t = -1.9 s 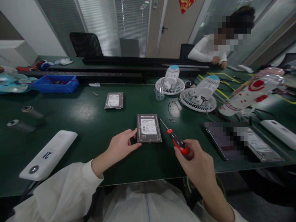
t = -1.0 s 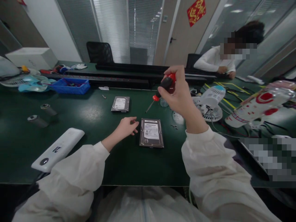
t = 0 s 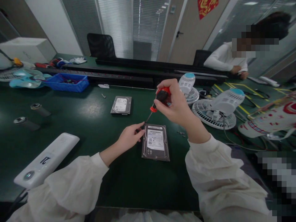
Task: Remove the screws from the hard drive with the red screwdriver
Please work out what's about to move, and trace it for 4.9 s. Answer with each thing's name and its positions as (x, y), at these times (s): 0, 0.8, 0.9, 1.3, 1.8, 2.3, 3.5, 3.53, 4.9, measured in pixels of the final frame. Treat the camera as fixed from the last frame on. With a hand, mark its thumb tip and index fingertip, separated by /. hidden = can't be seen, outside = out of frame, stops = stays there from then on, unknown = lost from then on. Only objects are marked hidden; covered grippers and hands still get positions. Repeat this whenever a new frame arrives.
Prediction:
right hand: (156, 101)/(155, 89) (156, 96)/(152, 79) (158, 95)/(150, 73) (156, 95)/(147, 77) (155, 95)/(152, 80) (151, 97)/(152, 82) (155, 96)/(151, 82) (153, 96)/(151, 83) (151, 97)/(153, 86)

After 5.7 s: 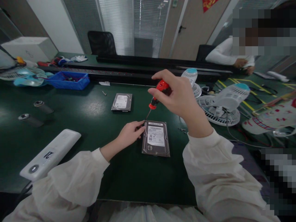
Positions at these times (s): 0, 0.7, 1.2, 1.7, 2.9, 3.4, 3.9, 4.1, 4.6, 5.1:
right hand: (149, 90)/(150, 81) (153, 90)/(148, 71) (154, 88)/(148, 78) (151, 90)/(149, 79) (156, 89)/(150, 82) (154, 90)/(152, 82) (150, 91)/(153, 83) (155, 90)/(154, 81) (159, 90)/(153, 81) (158, 85)/(154, 81)

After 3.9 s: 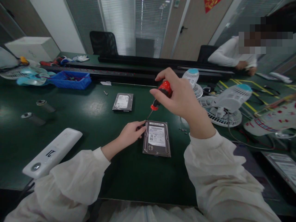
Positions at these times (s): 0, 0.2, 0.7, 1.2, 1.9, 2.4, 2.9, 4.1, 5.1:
right hand: (152, 91)/(155, 83) (157, 90)/(156, 81) (161, 90)/(155, 81) (160, 85)/(156, 81) (148, 96)/(148, 81) (149, 95)/(148, 79) (148, 94)/(152, 83) (157, 93)/(153, 84) (152, 89)/(153, 80)

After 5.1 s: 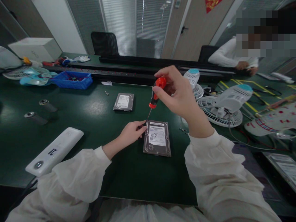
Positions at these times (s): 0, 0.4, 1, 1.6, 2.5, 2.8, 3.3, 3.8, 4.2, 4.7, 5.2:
right hand: (152, 89)/(153, 80) (157, 94)/(152, 85) (157, 97)/(154, 84) (153, 90)/(155, 81) (155, 92)/(152, 81) (158, 89)/(154, 80) (161, 87)/(154, 81) (157, 87)/(152, 75) (152, 88)/(153, 80) (151, 93)/(150, 77) (152, 89)/(154, 80)

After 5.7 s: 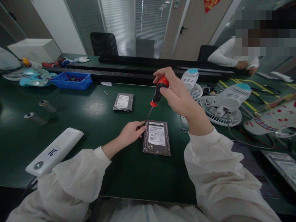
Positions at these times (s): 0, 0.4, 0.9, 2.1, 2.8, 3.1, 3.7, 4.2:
right hand: (159, 89)/(153, 80) (154, 90)/(153, 80) (154, 92)/(154, 82) (151, 90)/(157, 85) (157, 91)/(153, 83) (157, 90)/(155, 81) (158, 90)/(155, 78) (157, 91)/(154, 81)

